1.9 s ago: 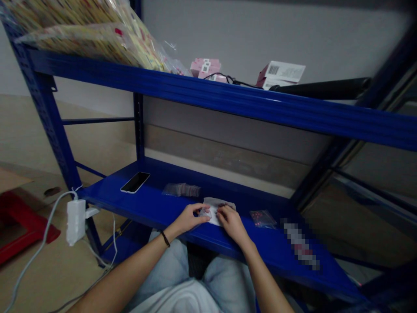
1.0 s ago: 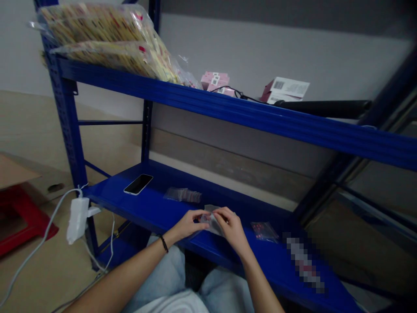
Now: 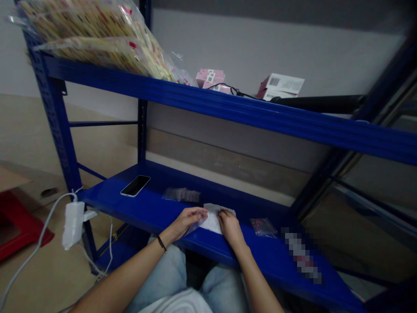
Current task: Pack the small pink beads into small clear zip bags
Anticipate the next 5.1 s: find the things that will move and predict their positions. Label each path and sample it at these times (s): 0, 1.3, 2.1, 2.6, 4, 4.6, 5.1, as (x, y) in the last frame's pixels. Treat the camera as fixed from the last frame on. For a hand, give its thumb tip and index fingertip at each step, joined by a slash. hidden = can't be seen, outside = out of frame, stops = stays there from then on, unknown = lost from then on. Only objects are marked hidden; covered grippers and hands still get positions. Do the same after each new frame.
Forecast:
small clear zip bag: (196, 223) (192, 220) (191, 220) (193, 220) (191, 220) (194, 221) (202, 255)
left hand: (201, 216)/(207, 211) (198, 210)/(204, 209) (197, 211)/(203, 210) (200, 213)/(205, 210) (198, 212)/(203, 210) (199, 213)/(205, 214) (204, 240)/(204, 249)
right hand: (220, 215)/(217, 216) (220, 213)/(218, 215) (220, 209)/(218, 212) (221, 199)/(216, 200) (222, 213)/(220, 218) (205, 215)/(201, 215) (211, 244)/(210, 244)

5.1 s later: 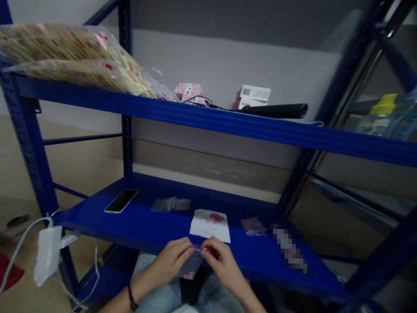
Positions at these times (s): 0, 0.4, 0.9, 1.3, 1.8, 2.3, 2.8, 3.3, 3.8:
small clear zip bag: (191, 264) (193, 263) (191, 267) (191, 273) (214, 245) (238, 233) (255, 225) stops
small clear zip bag: hidden hidden hidden hidden hidden hidden (168, 204) (198, 227) (202, 222)
left hand: (193, 249)/(194, 258) (192, 250)/(192, 259) (194, 258)/(192, 267) (196, 262)/(194, 271) (183, 237)/(182, 243) (163, 208)/(166, 197) (171, 213)/(173, 199) (202, 237)/(204, 216) (208, 231)/(206, 215)
right hand: (201, 252)/(200, 252) (202, 251)/(204, 258) (199, 258)/(201, 264) (197, 261)/(198, 269) (224, 234)/(226, 240) unknown

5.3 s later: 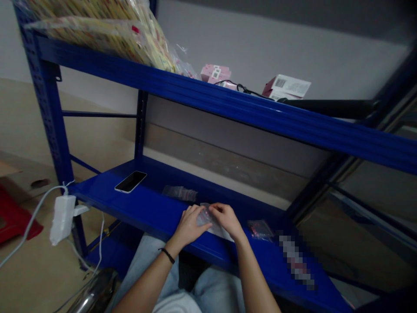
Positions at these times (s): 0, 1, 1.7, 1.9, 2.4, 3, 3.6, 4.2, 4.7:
left hand: (210, 225)/(207, 209) (209, 222)/(207, 208) (209, 223)/(207, 209) (210, 228)/(208, 213) (211, 227)/(210, 213) (210, 226)/(209, 213) (209, 226)/(209, 212) (209, 227)/(208, 212) (206, 224)/(208, 221)
right hand: (215, 206)/(211, 208) (217, 207)/(216, 209) (216, 207)/(214, 210) (217, 204)/(214, 206) (220, 206)/(215, 208) (219, 212)/(218, 212) (219, 211)/(217, 213) (212, 212)/(211, 217) (210, 228)/(208, 231)

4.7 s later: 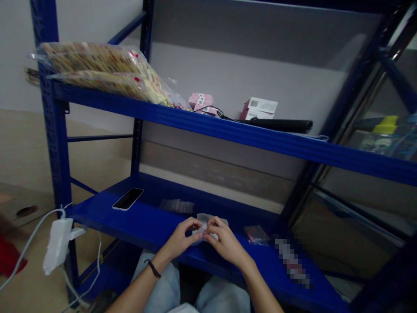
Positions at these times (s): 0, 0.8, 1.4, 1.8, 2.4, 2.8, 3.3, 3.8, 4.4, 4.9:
small clear zip bag: (200, 232) (194, 263) (195, 270) (199, 274) (240, 243) (257, 230) stops
small clear zip bag: hidden hidden hidden hidden hidden (177, 203) (202, 215) (204, 223) (205, 225) (213, 226)
left hand: (202, 231)/(204, 229) (193, 247)/(191, 254) (194, 257)/(194, 265) (200, 261)/(198, 270) (176, 205)/(177, 194) (179, 210)/(180, 199) (205, 218)/(206, 211) (208, 223)/(209, 217) (212, 230)/(211, 220) (219, 231)/(216, 219)
right hand: (206, 235)/(205, 238) (204, 251)/(205, 258) (198, 259)/(198, 265) (203, 265)/(205, 270) unknown

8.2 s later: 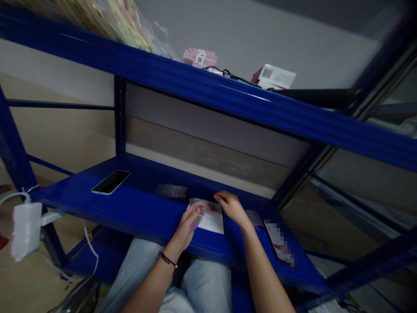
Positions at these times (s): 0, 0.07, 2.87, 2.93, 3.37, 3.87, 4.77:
small clear zip bag: (196, 216) (197, 215) (200, 218) (199, 219) (198, 218) (202, 223) (193, 243)
left hand: (200, 209)/(203, 205) (199, 208)/(203, 205) (200, 208)/(204, 207) (200, 208)/(204, 207) (199, 209)/(203, 206) (199, 208)/(208, 209) (189, 237)/(189, 246)

